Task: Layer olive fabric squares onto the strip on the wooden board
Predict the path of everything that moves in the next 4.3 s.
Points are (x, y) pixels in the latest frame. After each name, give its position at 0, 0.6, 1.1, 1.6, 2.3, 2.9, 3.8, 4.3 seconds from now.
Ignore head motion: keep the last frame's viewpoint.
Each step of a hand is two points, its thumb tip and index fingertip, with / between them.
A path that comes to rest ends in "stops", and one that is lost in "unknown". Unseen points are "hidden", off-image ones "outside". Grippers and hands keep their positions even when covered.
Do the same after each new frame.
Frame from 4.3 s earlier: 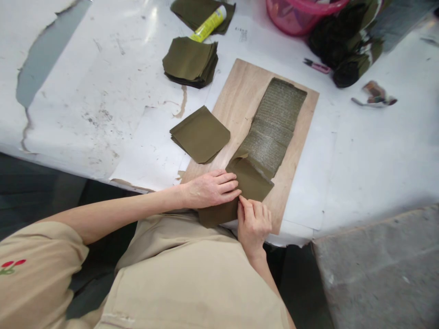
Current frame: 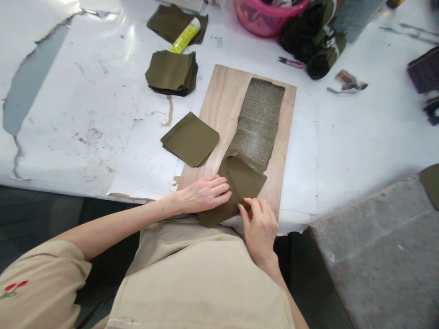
olive fabric square: (219, 208) (218, 209) (220, 212) (216, 188) (195, 141) (200, 142) (191, 139) (191, 139)
olive fabric square: (244, 181) (244, 181) (244, 181) (244, 181) (244, 181) (237, 184) (238, 199) (236, 202)
left hand: (224, 196)/(229, 194) (225, 195)/(229, 193) (233, 195)/(237, 194) (212, 168)/(216, 171) (180, 125)/(184, 119) (189, 134)/(197, 129) (227, 165)/(229, 163) (235, 182)/(238, 179)
right hand: (242, 205)/(245, 202) (240, 198)/(242, 203) (242, 200)/(239, 205) (258, 199)/(256, 195) (255, 195)/(254, 190) (252, 169)/(253, 164) (254, 190)/(254, 190) (255, 191)/(252, 186)

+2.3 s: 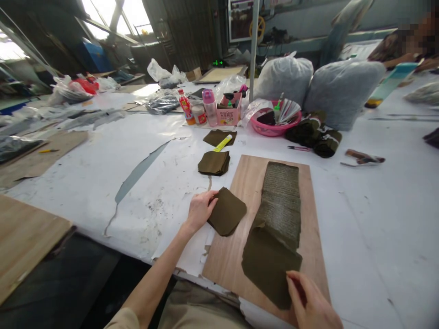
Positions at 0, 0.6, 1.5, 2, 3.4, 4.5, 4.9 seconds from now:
olive fabric square: (271, 266) (268, 264) (271, 288) (269, 291) stops
left hand: (216, 199)/(219, 194) (222, 207)/(228, 203) (255, 238)/(256, 237) (264, 261)/(267, 257) (264, 262)/(271, 255) stops
right hand: (291, 284)/(289, 276) (281, 247)/(282, 240) (288, 275)/(289, 275) (290, 277)/(285, 269) (290, 282)/(279, 263) stops

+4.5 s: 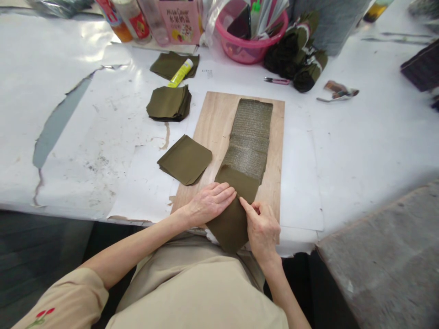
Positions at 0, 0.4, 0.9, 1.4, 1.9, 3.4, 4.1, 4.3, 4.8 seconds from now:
olive fabric square: (228, 221) (229, 221) (231, 221) (230, 222) (231, 223) (233, 227) stops
left hand: (228, 201)/(235, 195) (229, 200)/(235, 194) (229, 202)/(238, 196) (231, 204)/(242, 200) (233, 207)/(243, 204) (242, 214)/(250, 212) (241, 213)/(251, 213) stops
right hand: (250, 210)/(241, 198) (250, 211)/(243, 199) (254, 213)/(247, 204) (255, 215)/(247, 203) (257, 218)/(250, 208) (263, 225)/(256, 213) (263, 226)/(256, 216) (264, 226)/(256, 216) (265, 228)/(263, 219)

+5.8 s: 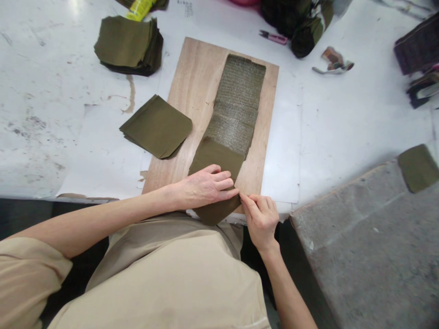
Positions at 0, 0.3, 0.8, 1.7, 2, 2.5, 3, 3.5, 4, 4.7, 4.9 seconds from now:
olive fabric square: (214, 205) (215, 205) (215, 206) (215, 205) (215, 200) (213, 198) (212, 201) (214, 196) (190, 177) (164, 128) (168, 129)
left hand: (224, 190)/(236, 191) (226, 191)/(237, 192) (226, 192)/(239, 193) (225, 193)/(236, 191) (218, 184)/(227, 181) (214, 179)/(215, 178) (217, 181)/(227, 175) (205, 172)/(203, 173) (191, 157)/(196, 159) (139, 106)/(144, 99) (149, 112)/(154, 111)
right hand: (246, 202)/(241, 195) (248, 203)/(241, 194) (251, 206)/(242, 196) (253, 204)/(244, 195) (250, 206)/(241, 196) (232, 190)/(235, 187) (231, 187)/(234, 192) (239, 183)/(237, 186) (233, 170)/(230, 170) (229, 166)/(226, 167) (229, 159)/(227, 153)

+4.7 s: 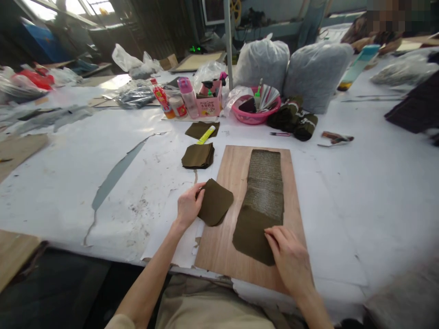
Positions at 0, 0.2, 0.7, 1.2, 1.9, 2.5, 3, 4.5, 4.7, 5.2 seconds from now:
olive fabric square: (256, 234) (256, 234) (256, 234) (257, 235) (256, 239) (268, 243) (351, 299) (251, 266) (250, 265) (249, 263)
left hand: (202, 190)/(204, 185) (206, 192)/(208, 190) (233, 209)/(235, 206) (246, 210)/(243, 208) (248, 217)/(244, 211) (244, 213)/(242, 212) (246, 215)/(245, 216) (254, 233)/(252, 235) (253, 233)/(252, 236) (247, 234)/(251, 236)
right hand: (269, 235)/(266, 235) (267, 227)/(264, 221) (265, 221)/(263, 216) (265, 222)/(265, 215) (256, 225)/(258, 228) (274, 232)/(277, 238) (312, 260)/(313, 266) (266, 251)/(265, 251) (267, 251)/(263, 247) (268, 254)/(258, 242)

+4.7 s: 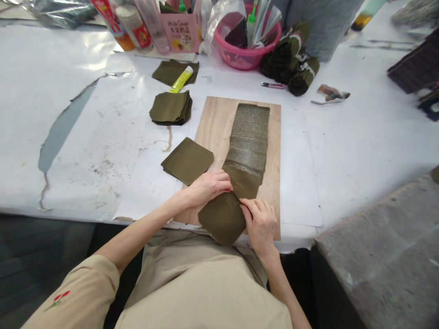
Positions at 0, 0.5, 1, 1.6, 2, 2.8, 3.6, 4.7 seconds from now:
left hand: (232, 190)/(231, 192) (226, 191)/(230, 193) (225, 194)/(230, 192) (225, 194)/(229, 193) (225, 194)/(230, 192) (216, 190)/(223, 186) (222, 200)/(226, 196) (218, 198)/(224, 189)

